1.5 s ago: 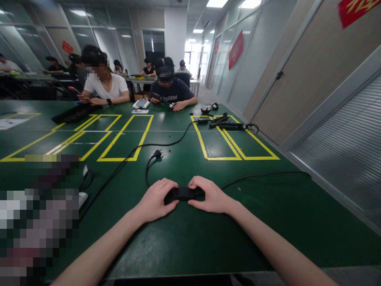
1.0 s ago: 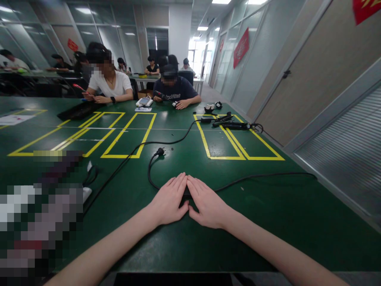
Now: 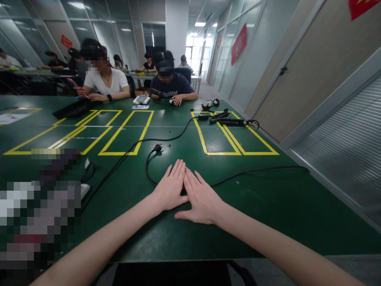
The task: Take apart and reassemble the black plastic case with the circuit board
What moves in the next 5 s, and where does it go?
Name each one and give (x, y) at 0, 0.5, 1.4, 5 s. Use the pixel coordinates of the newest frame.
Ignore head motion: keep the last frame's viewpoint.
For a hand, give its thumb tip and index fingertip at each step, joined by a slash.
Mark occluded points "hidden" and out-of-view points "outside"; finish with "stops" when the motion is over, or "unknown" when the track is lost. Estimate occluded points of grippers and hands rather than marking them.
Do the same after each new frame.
black plastic case lid: (182, 189) (182, 189) (182, 179) hidden
left hand: (190, 194)/(187, 166) (187, 198)/(185, 173) (183, 189)/(184, 173) (186, 185)/(188, 184)
right hand: (170, 218)/(179, 174) (180, 213)/(179, 175) (183, 188)/(179, 178) unknown

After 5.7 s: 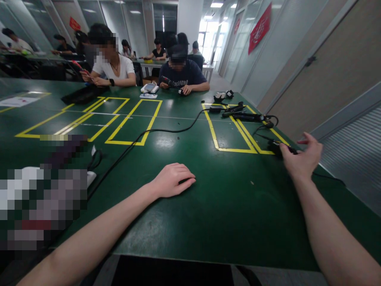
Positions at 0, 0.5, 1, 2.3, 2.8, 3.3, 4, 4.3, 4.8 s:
black plastic case base: (277, 151) (270, 157) hidden (207, 203) (195, 191) stops
green circuit board with power cord: (280, 145) (281, 149) hidden (197, 178) (196, 180) (195, 180) (192, 179) (193, 178) (192, 185)
left hand: (195, 181)/(195, 182) (195, 181)/(195, 182) (194, 181)/(195, 183) (204, 203)/(197, 169) (193, 188)/(191, 178) (191, 185)/(193, 176) (188, 183)/(194, 174) (186, 172)/(187, 170) (185, 170)/(172, 180)
right hand: (275, 147)/(289, 136) (273, 148)/(282, 138) unknown

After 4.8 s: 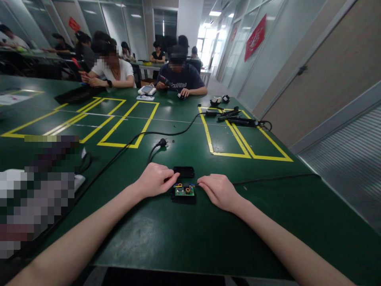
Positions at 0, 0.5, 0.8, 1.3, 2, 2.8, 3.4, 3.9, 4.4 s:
black plastic case lid: (184, 172) (184, 172) (184, 172) (184, 172) (184, 172) (185, 176) (186, 181) (185, 190) (188, 191)
left hand: (178, 174)/(164, 185) (180, 180)/(164, 190) (179, 177)/(167, 188) (179, 182)/(167, 191) (180, 184)/(171, 191) (176, 175)/(177, 173) (175, 182)/(179, 180) (172, 181)/(178, 185) (180, 197)/(182, 191)
right hand: (199, 184)/(196, 186) (196, 188)/(197, 192) (198, 185)/(199, 190) (198, 185)/(200, 192) (195, 187)/(198, 194) (197, 179)/(193, 175) (197, 187)/(195, 184) (202, 191)/(195, 190) (197, 200)/(196, 193)

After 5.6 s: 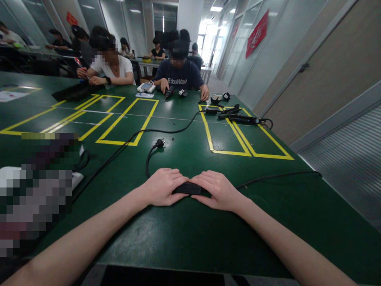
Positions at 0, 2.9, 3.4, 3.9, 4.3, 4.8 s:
black plastic case lid: (189, 188) (269, 150) hidden hidden hidden hidden
black plastic case base: (189, 193) (266, 156) (262, 156) (262, 156) hidden hidden
green circuit board with power cord: (185, 193) (185, 193) (185, 193) (264, 153) (268, 153) (265, 153)
right hand: (192, 196)/(188, 186) (262, 152)/(268, 147) unknown

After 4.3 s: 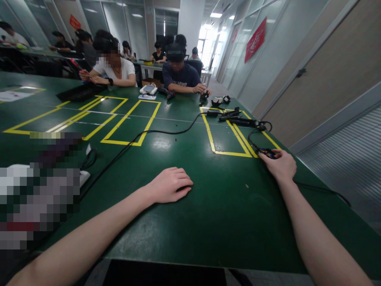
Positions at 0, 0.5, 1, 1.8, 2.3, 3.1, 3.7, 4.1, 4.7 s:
black plastic case base: hidden hidden hidden (259, 156) (243, 169) (194, 210) (192, 193) stops
green circuit board with power cord: (269, 153) (266, 154) (263, 154) (270, 154) (241, 169) (194, 194) (195, 193) (195, 194) (191, 184)
left hand: (191, 189)/(192, 187) (190, 189)/(192, 188) (191, 189)/(192, 188) (191, 189)/(192, 188) (191, 189)/(192, 188) (195, 205)/(192, 188) (194, 201)/(188, 190) (194, 202)/(189, 189) (187, 194)/(188, 181)

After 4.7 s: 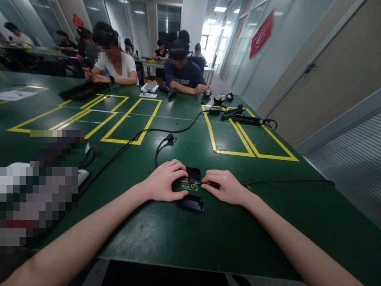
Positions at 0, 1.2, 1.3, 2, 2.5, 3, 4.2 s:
green circuit board with power cord: (190, 184) (189, 180) (189, 179) (189, 180) (192, 194) (190, 191) (190, 188)
left hand: (186, 194)/(187, 180) (180, 173)/(178, 173) (179, 174)/(176, 175) (178, 172)/(171, 179) (182, 187)/(169, 193) (183, 194)/(169, 191) (179, 175)/(172, 181)
right hand: (202, 185)/(204, 188) (199, 176)/(201, 180) (199, 175)/(201, 180) (199, 174)/(203, 181) (204, 185)/(205, 192) (201, 186)/(203, 192) (200, 182)/(200, 180)

